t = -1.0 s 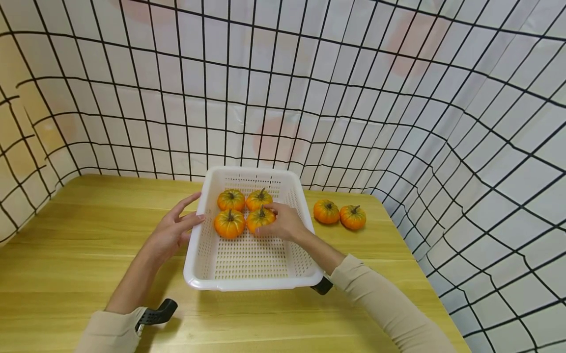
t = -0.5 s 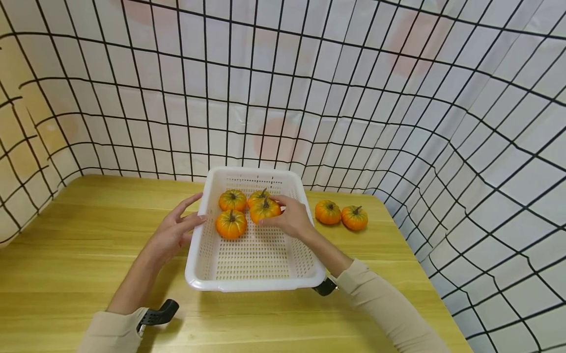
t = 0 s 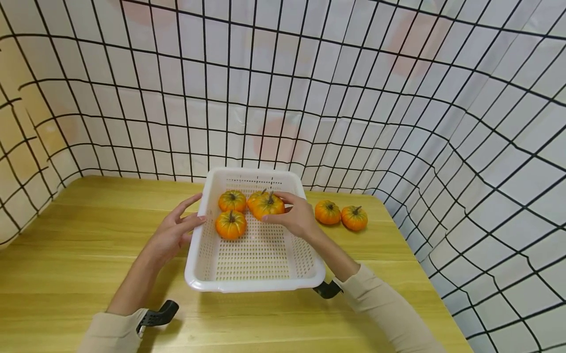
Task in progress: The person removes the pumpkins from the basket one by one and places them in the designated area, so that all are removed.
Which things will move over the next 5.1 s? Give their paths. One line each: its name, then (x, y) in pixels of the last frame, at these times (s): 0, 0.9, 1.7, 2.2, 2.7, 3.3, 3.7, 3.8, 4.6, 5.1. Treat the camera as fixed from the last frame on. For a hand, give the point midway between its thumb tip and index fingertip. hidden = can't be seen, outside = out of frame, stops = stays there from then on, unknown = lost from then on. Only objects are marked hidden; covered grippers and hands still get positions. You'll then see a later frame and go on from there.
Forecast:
small orange pumpkin: (269, 207) (305, 201) (337, 218) (339, 227) (338, 231) stops
right hand: (272, 205) (311, 199) (341, 215) (344, 224) (342, 228) (341, 231) (341, 231) (341, 231) (341, 231) (347, 222)

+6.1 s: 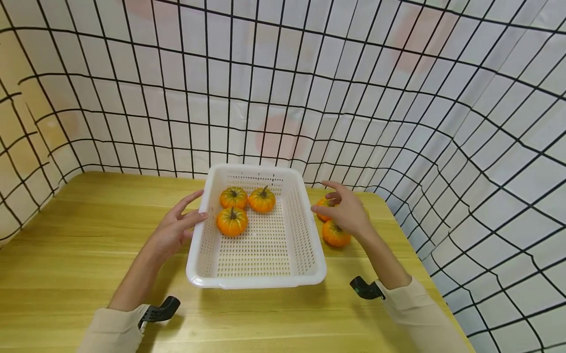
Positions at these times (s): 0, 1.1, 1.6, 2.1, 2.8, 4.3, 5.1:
small orange pumpkin: (232, 222) (232, 222) (232, 222) (232, 222) (232, 222) (232, 223) (241, 214)
right hand: (321, 195) (261, 194) (251, 206) (243, 213) (236, 218) (235, 220) (246, 212)

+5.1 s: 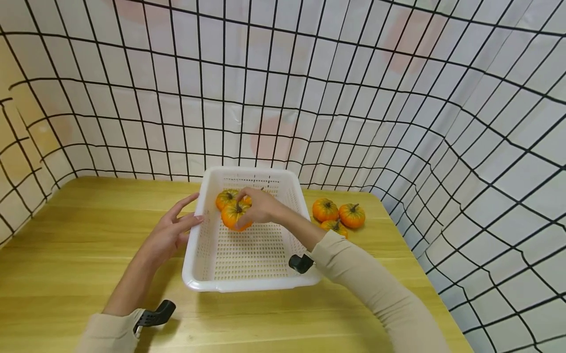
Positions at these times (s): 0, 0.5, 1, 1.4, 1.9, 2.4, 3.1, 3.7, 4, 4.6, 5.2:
small orange pumpkin: (237, 216) (252, 209) (277, 203) (298, 198) (322, 196) (347, 205) (367, 224) (364, 236) stops
right hand: (241, 214) (255, 209) (280, 202) (301, 196) (325, 195) (349, 203) (368, 221) (366, 232) stops

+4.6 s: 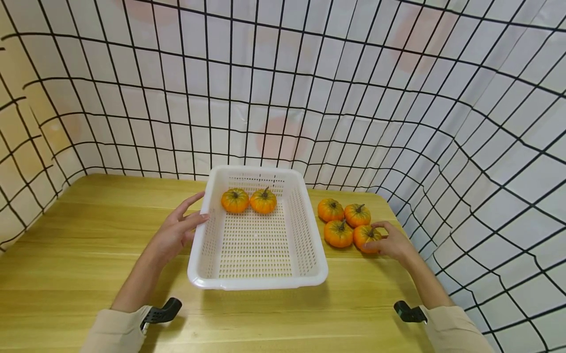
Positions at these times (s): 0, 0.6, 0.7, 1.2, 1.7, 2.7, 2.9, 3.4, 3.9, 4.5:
right hand: (370, 234) (370, 234) (371, 233) (375, 216) (364, 203) (320, 186) (311, 185) (296, 181) (279, 178) (269, 176)

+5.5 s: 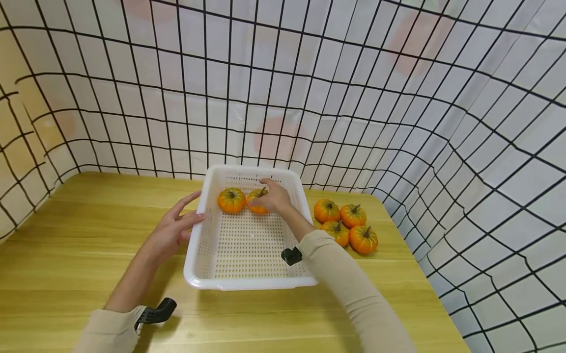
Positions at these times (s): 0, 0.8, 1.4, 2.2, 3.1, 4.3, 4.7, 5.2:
small orange pumpkin: (259, 202) (259, 202) (259, 202) (260, 202) (259, 202) (268, 195) (271, 196) (287, 198)
right hand: (259, 190) (259, 196) (260, 196) (260, 197) (260, 196) (268, 190) (270, 192) (285, 194)

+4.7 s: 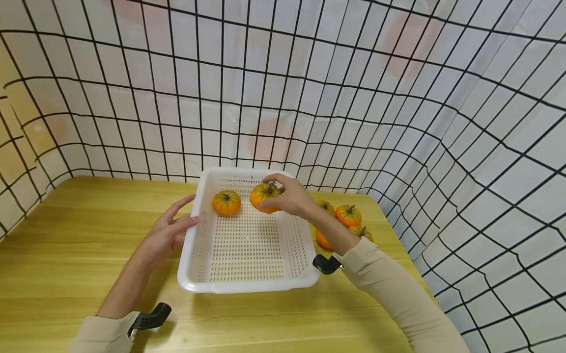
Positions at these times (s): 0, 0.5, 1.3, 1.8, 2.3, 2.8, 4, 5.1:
small orange pumpkin: (265, 197) (281, 200) (313, 214) (327, 227) (334, 242) (337, 256) (338, 262) (339, 263)
right hand: (265, 193) (279, 195) (312, 212) (328, 223) (335, 239) (336, 252) (338, 258) (339, 253)

